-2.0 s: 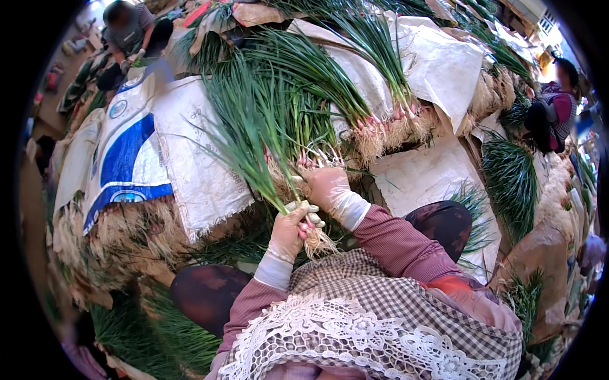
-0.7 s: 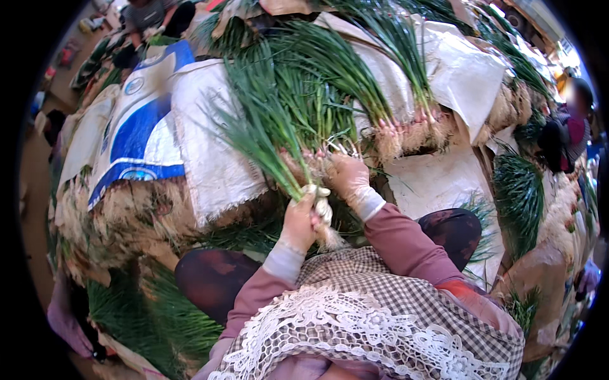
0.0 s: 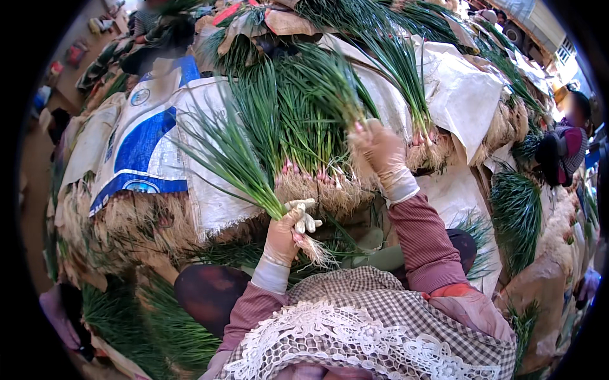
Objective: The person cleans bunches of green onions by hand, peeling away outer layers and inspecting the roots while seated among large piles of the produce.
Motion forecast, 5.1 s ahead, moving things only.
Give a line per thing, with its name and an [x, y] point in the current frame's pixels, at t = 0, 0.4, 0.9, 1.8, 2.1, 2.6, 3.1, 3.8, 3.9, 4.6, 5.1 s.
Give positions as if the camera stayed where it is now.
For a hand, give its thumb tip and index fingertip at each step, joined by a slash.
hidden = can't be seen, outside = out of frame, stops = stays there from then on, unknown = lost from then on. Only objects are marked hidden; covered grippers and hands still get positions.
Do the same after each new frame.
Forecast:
bunch of green onions: [252, 180] [250, 181] [259, 185] [255, 185] [253, 188] [248, 196] [267, 193] [269, 193] [267, 197] [257, 190] [261, 188]
handful of green onions: [346, 104] [334, 120] hidden hidden hidden hidden hidden hidden hidden hidden hidden
left hand: [299, 207]/[309, 202] [299, 210]/[309, 205] [305, 213]/[316, 212] [300, 209]/[311, 204] [301, 210]/[310, 204] [286, 212]/[294, 206] [292, 208]/[307, 203] [298, 217]/[308, 213] [297, 220]/[306, 216] [292, 210]/[302, 199] [297, 207]/[309, 203]
right hand: [350, 138]/[362, 140] [393, 149]/[394, 148] [330, 240]/[328, 236] [381, 153]/[385, 151] [321, 210]/[327, 202] [329, 251]/[330, 247] [334, 164]/[335, 168] [311, 171]/[294, 184] [297, 184]/[288, 193] [315, 194]/[319, 189] [326, 198]/[335, 195]

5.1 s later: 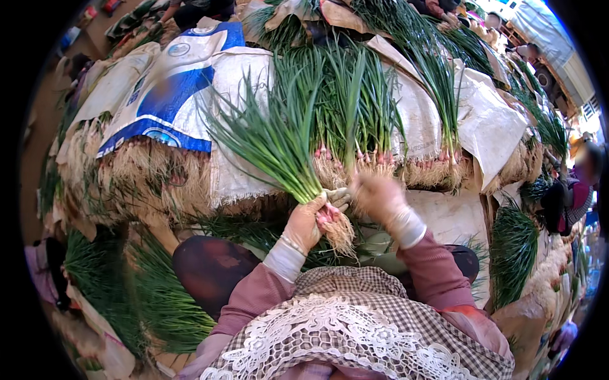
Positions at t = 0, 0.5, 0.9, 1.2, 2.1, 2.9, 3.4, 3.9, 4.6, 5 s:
bunch of green onions: [289, 165] [282, 169] [300, 166] [286, 171] [307, 167] [296, 174] [305, 176] stops
left hand: [322, 192]/[334, 191] [311, 197]/[322, 195] [327, 201]/[343, 196] [320, 197]/[333, 197] [330, 203]/[346, 199] [327, 206]/[338, 204] [340, 209]/[348, 207] [335, 205]/[341, 201] [325, 211]/[342, 203] [337, 206]/[349, 202]
right hand: [352, 190]/[360, 190] [324, 203]/[329, 200] [361, 151]/[366, 154] [341, 214]/[346, 213] [383, 148]/[384, 149] [336, 183]/[322, 193] [326, 229]/[327, 222] [365, 174]/[362, 171] [350, 199]/[351, 200] [336, 227]/[330, 219]

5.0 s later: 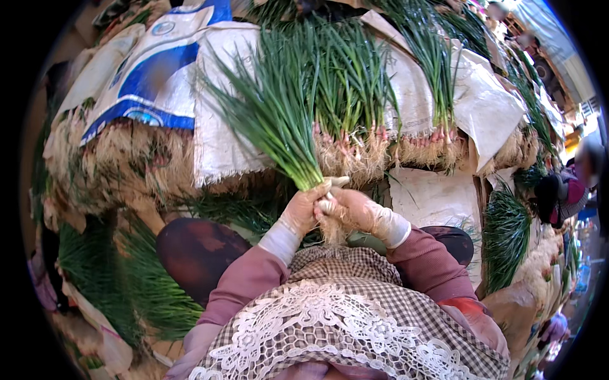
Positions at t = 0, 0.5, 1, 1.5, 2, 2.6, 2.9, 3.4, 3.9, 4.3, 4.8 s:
bunch of green onions: [290, 150] [263, 141] [266, 149] [259, 158] [248, 150] [268, 157] [260, 156] [267, 155] [245, 148] [258, 151] [256, 159]
left hand: [325, 183]/[338, 179] [301, 177]/[318, 171] [308, 174]/[319, 175] [300, 187]/[303, 192] [293, 181]/[313, 173] [305, 189]/[316, 191] [293, 184]/[299, 192] [302, 184]/[316, 181] [283, 178]/[297, 169] [298, 175]/[309, 171] [290, 186]/[305, 196]
right hand: [323, 205]/[317, 197] [386, 105]/[384, 110] [358, 162]/[368, 152] [324, 142]/[317, 154] [362, 141]/[373, 147] [318, 182]/[315, 186] [314, 171]/[322, 178] [360, 127]/[366, 132] [340, 204]/[339, 193] [351, 158]/[353, 160] [299, 181]/[301, 183]

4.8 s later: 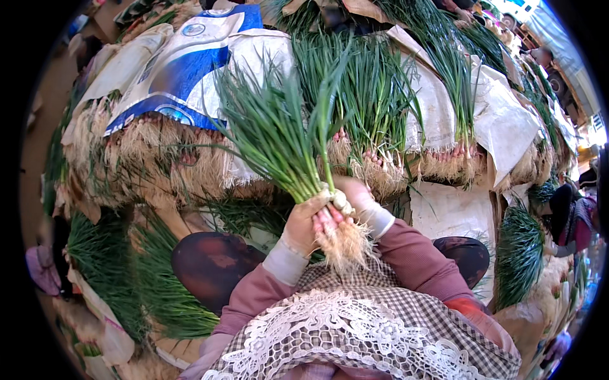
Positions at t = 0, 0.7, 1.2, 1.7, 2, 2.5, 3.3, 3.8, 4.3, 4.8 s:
bunch of green onions: [291, 163] [265, 154] [294, 165] [294, 164] [286, 163] [297, 166] [300, 166] [294, 160] [309, 168] [293, 162]
single green onion: hidden hidden hidden hidden hidden hidden hidden [386, 136] [399, 164] [443, 128]
left hand: [323, 192]/[337, 203] [306, 187]/[315, 182] [333, 197]/[347, 195] [325, 194]/[335, 198] [319, 189]/[333, 193] [331, 194]/[345, 199] [332, 201]/[344, 203] [326, 194]/[333, 193] [341, 202]/[351, 187] [316, 200]/[327, 195]
right hand: [327, 189]/[329, 192] [393, 127]/[390, 133] [353, 208]/[357, 201] [327, 199]/[325, 203] [363, 173]/[374, 175] [346, 213]/[346, 214] [332, 191]/[328, 196] [389, 149]/[379, 158] [404, 166]/[389, 160] [427, 136]/[424, 140]

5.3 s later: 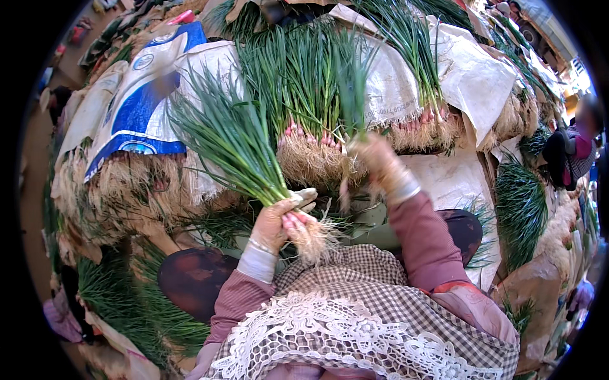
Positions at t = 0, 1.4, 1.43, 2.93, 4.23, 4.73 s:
bunch of green onions: [253, 169] [257, 176] [255, 178] [256, 160] [240, 172] [244, 171]
handful of green onions: hidden hidden hidden hidden [302, 84] [346, 81]
single green onion: [352, 119] [305, 141] [301, 142] hidden hidden hidden
thin green onion: hidden [391, 106] [407, 105] hidden hidden hidden
left hand: [299, 200]/[306, 195] [296, 202]/[300, 202] [297, 201]/[301, 202] [274, 198]/[282, 193] [283, 196]/[291, 189] [281, 198]/[292, 189]
right hand: [350, 146]/[351, 143] [391, 121]/[392, 127] [403, 118]/[398, 126] [468, 219]/[465, 222] [305, 110]/[302, 102] [375, 140]/[369, 118]

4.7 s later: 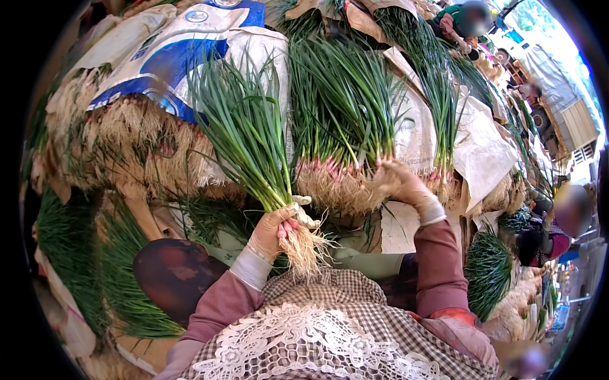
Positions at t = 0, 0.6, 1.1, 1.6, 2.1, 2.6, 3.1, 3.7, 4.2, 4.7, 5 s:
bunch of green onions: [263, 171] [263, 171] [280, 183] [283, 183] [281, 181] [281, 185] [277, 184] [282, 180] [305, 178] [302, 173] [303, 169]
left hand: [293, 210]/[303, 204] [293, 210]/[304, 207] [310, 219]/[316, 222] [310, 225]/[325, 220] [305, 213]/[314, 214] [303, 215]/[314, 220] [303, 218]/[317, 217] [304, 217]/[312, 220] [319, 225]/[331, 222] [322, 213]/[332, 215] [317, 209]/[322, 212]
right hand: [385, 181]/[386, 160] [351, 177]/[355, 180] [321, 203]/[310, 209] [359, 181]/[365, 175] [325, 222]/[326, 217] [318, 190]/[311, 196] [336, 209]/[335, 206] [311, 195]/[313, 198] [375, 164]/[383, 164] [344, 218]/[349, 222] [323, 211]/[326, 209]

